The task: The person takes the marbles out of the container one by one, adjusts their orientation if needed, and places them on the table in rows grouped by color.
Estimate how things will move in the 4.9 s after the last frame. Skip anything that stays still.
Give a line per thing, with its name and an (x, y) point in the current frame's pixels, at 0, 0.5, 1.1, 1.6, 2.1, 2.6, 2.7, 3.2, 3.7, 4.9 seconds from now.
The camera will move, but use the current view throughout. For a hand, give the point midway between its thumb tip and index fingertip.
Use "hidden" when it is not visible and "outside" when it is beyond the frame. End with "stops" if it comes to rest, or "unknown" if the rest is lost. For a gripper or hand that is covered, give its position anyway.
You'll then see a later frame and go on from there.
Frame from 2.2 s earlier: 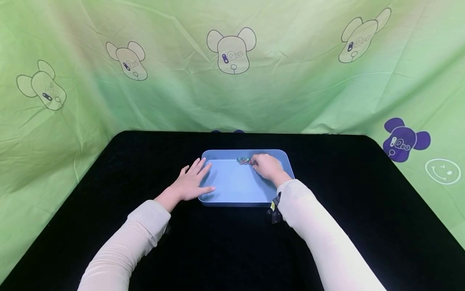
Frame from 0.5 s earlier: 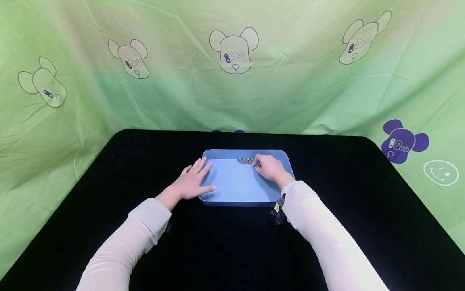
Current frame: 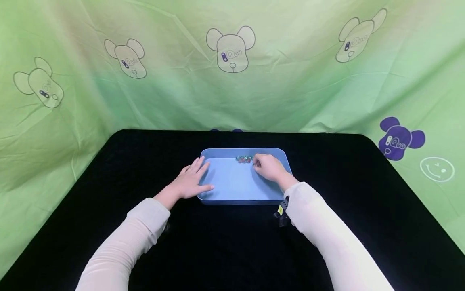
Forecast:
clear glass marble: (254, 166) (254, 167) (256, 170) (254, 173) (250, 177) (243, 185) (241, 186) (232, 198) (224, 209) (206, 230)
right hand: (267, 165) (266, 167) (269, 171) (267, 174) (262, 178) (255, 186) (254, 188) (244, 199) (236, 210) (220, 230)

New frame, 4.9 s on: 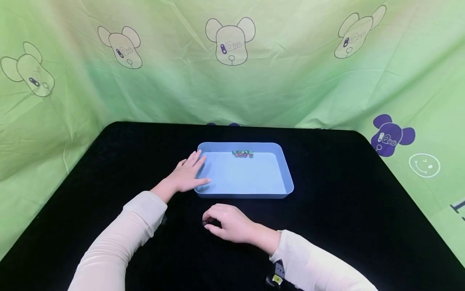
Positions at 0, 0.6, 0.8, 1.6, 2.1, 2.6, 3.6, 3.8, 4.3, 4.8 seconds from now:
clear glass marble: (204, 223) (199, 233) (198, 234) (197, 237) stops
right hand: (217, 223) (212, 232) (211, 235) (209, 238) (210, 240) (211, 237) (221, 226) (222, 222) (227, 212) (234, 202)

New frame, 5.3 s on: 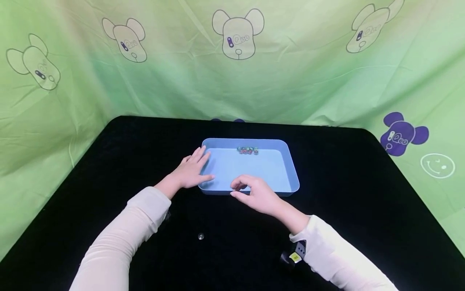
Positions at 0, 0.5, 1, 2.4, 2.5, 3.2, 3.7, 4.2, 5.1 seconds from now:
right hand: (244, 191) (251, 182) (257, 173) (266, 159) (266, 158) (266, 155) (268, 153) (270, 152) (272, 152)

